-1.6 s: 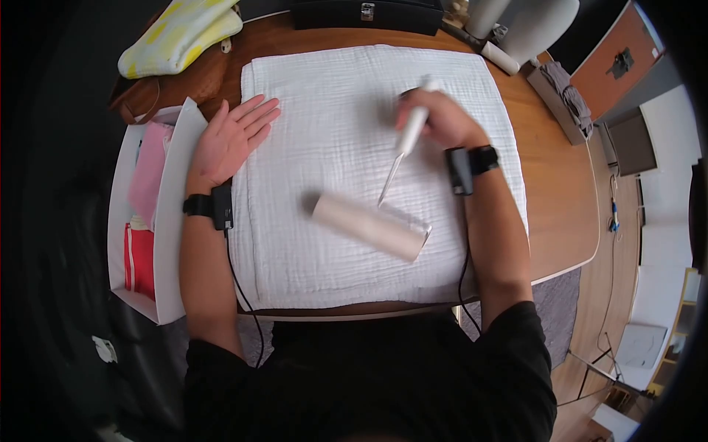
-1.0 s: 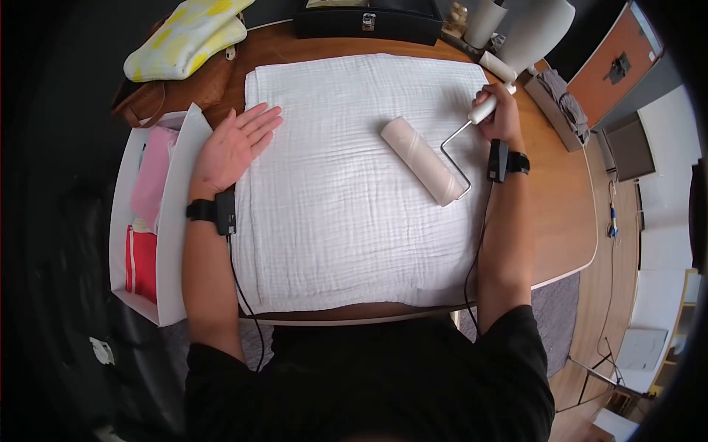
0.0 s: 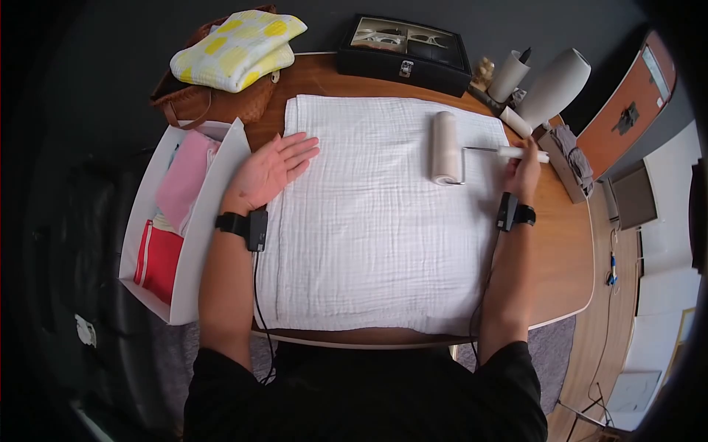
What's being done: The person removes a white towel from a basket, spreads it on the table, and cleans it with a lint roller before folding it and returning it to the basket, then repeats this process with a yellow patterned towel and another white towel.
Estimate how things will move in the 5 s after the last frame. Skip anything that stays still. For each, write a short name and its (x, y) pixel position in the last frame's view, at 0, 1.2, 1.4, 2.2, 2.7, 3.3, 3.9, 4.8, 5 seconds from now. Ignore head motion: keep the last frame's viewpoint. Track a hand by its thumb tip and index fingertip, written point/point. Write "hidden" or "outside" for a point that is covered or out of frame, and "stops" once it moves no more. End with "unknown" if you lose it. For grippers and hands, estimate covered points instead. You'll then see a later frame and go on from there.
long-handled lint roller: (459, 148) (396, 132) (462, 144) (472, 143) (402, 120) (498, 156) (432, 134) (408, 130) (467, 145)
left hand: (278, 134)/(306, 136) (279, 135)/(308, 136) (278, 135)/(307, 136) (278, 136)/(307, 136) (279, 136)/(307, 136) (276, 135)/(306, 136) (252, 133)/(270, 123) (271, 148)/(265, 128) (270, 149)/(269, 132)
right hand: (527, 136)/(512, 143) (472, 128)/(465, 134) (529, 141)/(522, 143) (541, 148)/(533, 151) (481, 124)/(474, 139) (559, 160)/(549, 163) (509, 124)/(494, 134) (486, 118)/(473, 126) (529, 136)/(515, 142)

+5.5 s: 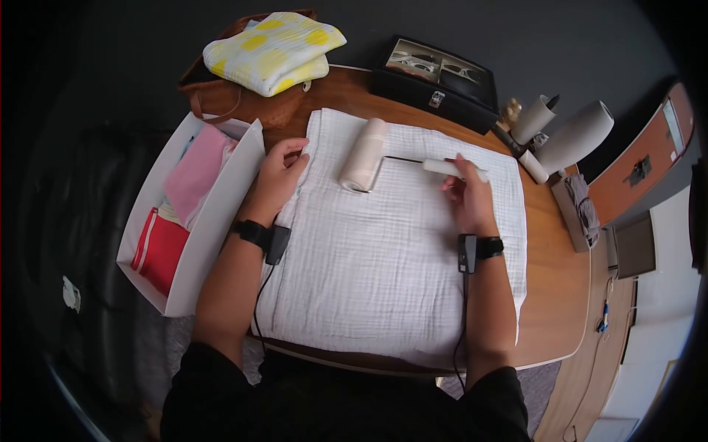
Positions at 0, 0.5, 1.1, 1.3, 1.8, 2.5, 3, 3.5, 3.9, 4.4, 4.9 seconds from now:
long-handled lint roller: (381, 157) (456, 190) (455, 201) (472, 205) (360, 232) (420, 219) (495, 237) (368, 251) (506, 245) (386, 258) (486, 249)
left hand: (308, 157)/(305, 143) (324, 174)/(309, 143) (311, 164)/(299, 150) (310, 162)/(297, 148) (312, 162)/(301, 151) (314, 160)/(305, 146) (316, 167)/(301, 154) stops
right hand: (465, 157)/(453, 163) (527, 179)/(522, 184) (519, 177)/(515, 183) (535, 182)/(532, 189) (433, 181)/(424, 188) (501, 199)/(488, 206) (555, 223)/(548, 229) (460, 225)/(443, 228) (565, 229)/(559, 233) (471, 228)/(455, 232) (558, 221)/(548, 225)

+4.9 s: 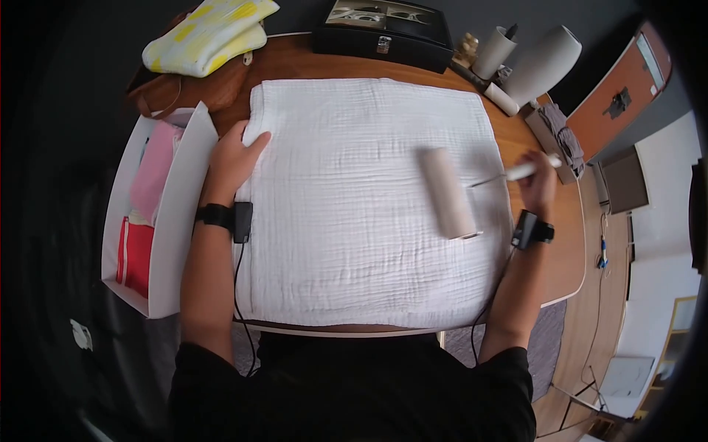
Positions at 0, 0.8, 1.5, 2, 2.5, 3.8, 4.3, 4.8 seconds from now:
white muslin towel: (372, 197) (372, 197) (372, 197) (372, 197) (372, 197) (370, 197) (361, 180) (355, 183)
long-handled lint roller: (464, 189) (396, 245) (360, 297) (505, 222) (433, 295) (540, 203) (546, 206) (536, 204)
left hand: (267, 135)/(253, 127) (267, 134)/(255, 126) (268, 134)/(256, 127) (267, 134)/(255, 126) (267, 133)/(254, 125) (260, 148)/(249, 138) (246, 104)/(245, 96) (235, 239)/(215, 200)
right hand: (537, 149)/(526, 155) (469, 172)/(458, 176) (411, 221)/(399, 229) (552, 178)/(546, 184) (470, 208)/(454, 202) (584, 192)/(576, 189) (582, 185)/(576, 192) (578, 194)/(581, 207)

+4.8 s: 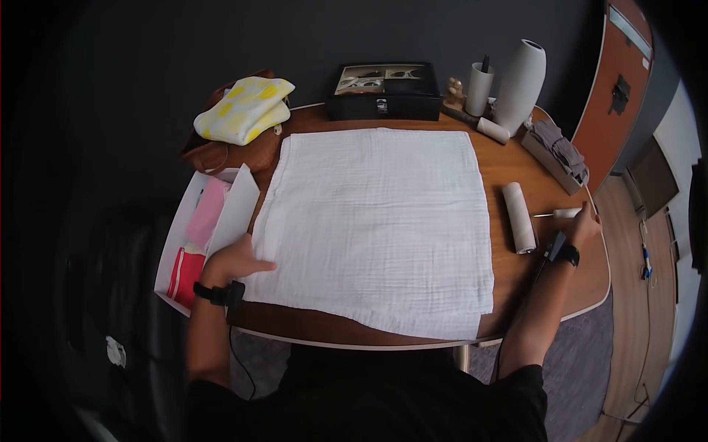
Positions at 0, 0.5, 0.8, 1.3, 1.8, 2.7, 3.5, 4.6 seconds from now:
white muslin towel: (376, 227) (377, 228) (406, 209) (425, 224) (431, 233) (436, 227) (392, 212) (395, 215)
left hand: (271, 265)/(257, 238) (275, 229)/(283, 197) (440, 232)/(446, 190) (439, 274)/(453, 244) (384, 254)/(384, 219) (369, 313)/(355, 268) (326, 272)/(311, 254) (329, 272)/(298, 247)
right hand: (585, 199)/(593, 212) (557, 178)/(553, 176) (491, 198)/(464, 200) (472, 233)/(480, 218) (477, 260)/(486, 222) (462, 143)/(469, 138) (479, 151)/(485, 151) (479, 162)/(488, 159)

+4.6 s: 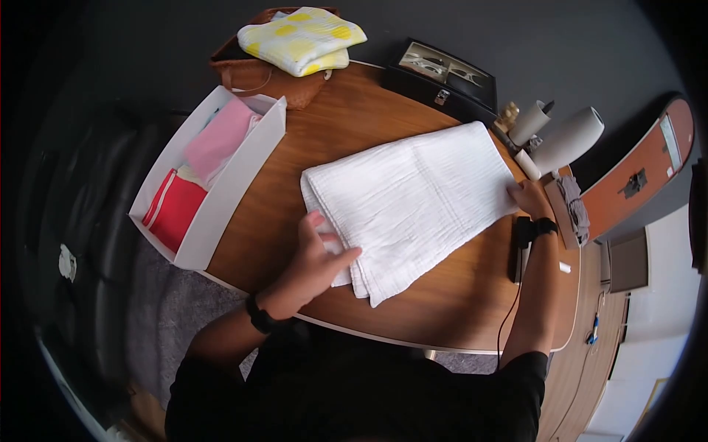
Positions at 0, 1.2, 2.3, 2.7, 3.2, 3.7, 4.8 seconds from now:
white muslin towel: (412, 204) (411, 200) (430, 232) (403, 216) (398, 218) (404, 188) (392, 202)
left hand: (356, 250)/(322, 211) (326, 175)/(314, 149) (259, 75)/(266, 41) (311, 191)/(291, 171) (304, 171)/(308, 138) (324, 89)/(321, 87) (285, 218)/(285, 193)
right hand: (509, 189)/(515, 189) (483, 122)/(484, 130) (629, 188)/(613, 179) (493, 219)/(500, 212) (521, 224)/(517, 227) (521, 176)/(516, 169) (477, 275)/(475, 263)

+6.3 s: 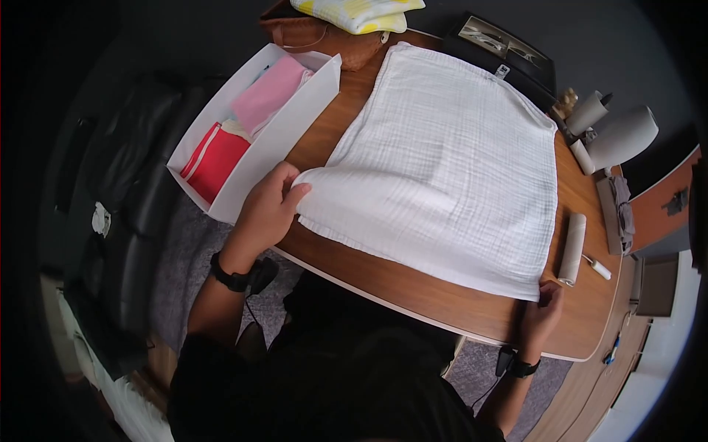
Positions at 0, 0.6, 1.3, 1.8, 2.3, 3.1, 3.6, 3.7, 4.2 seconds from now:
white muslin towel: (442, 171) (442, 171) (441, 171) (442, 172) (443, 174) (482, 192) (568, 80) (560, 70) outside
left hand: (307, 188)/(297, 187) (306, 203)/(304, 195) (301, 195)/(300, 190) (319, 218)/(324, 211) (307, 220)/(305, 214) (275, 178)/(278, 163) unknown
right hand: (534, 295)/(542, 291) (531, 291)/(540, 291) (530, 291)/(539, 290) (531, 293)/(539, 290) (530, 291)/(538, 291) (613, 294)/(621, 284) unknown

